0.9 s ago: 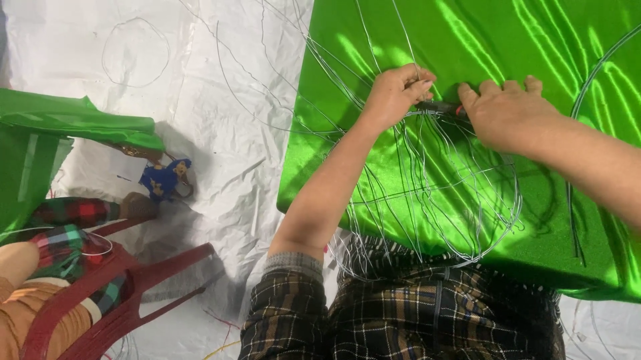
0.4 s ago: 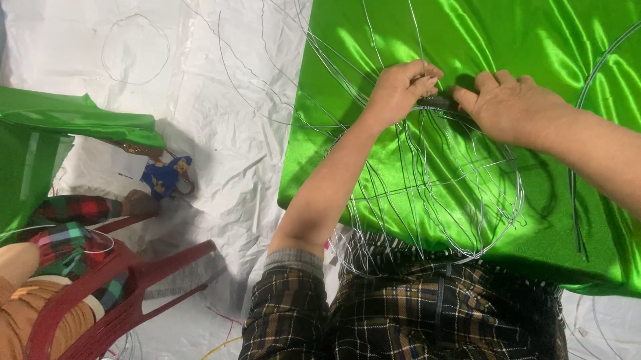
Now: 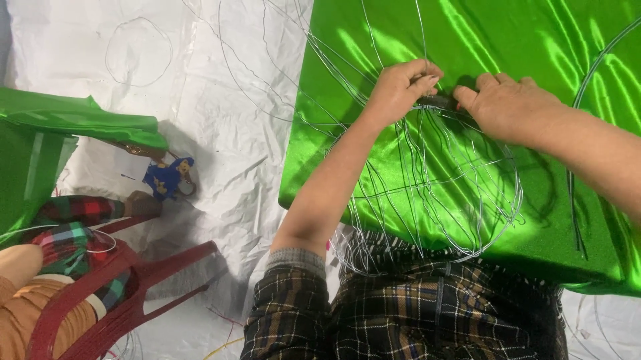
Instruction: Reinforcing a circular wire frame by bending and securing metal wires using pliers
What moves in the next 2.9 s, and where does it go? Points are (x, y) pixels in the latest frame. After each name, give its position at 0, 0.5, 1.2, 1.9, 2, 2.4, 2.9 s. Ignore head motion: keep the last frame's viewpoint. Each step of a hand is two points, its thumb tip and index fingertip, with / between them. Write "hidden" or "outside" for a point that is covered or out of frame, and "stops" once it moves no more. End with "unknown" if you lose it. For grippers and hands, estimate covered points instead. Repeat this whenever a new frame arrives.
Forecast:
red-handled pliers: (451, 103) (566, 157) (478, 230) (502, 150) (500, 152) (508, 189) (508, 189)
circular wire frame: (426, 184) (420, 177) (399, 174) (396, 175) (398, 178) (411, 185) (414, 193)
left hand: (432, 80)/(437, 78) (413, 59)/(386, 15) (390, 106)/(404, 96) (409, 120)/(410, 115) (416, 120)/(417, 117) (431, 123)/(441, 123) (446, 102)/(458, 104)
right hand: (480, 123)/(473, 106) (575, 169)/(568, 114) (480, 215)/(477, 193) (478, 173)/(493, 131) (476, 174)/(490, 133) (520, 174)/(539, 168) (539, 187)/(554, 187)

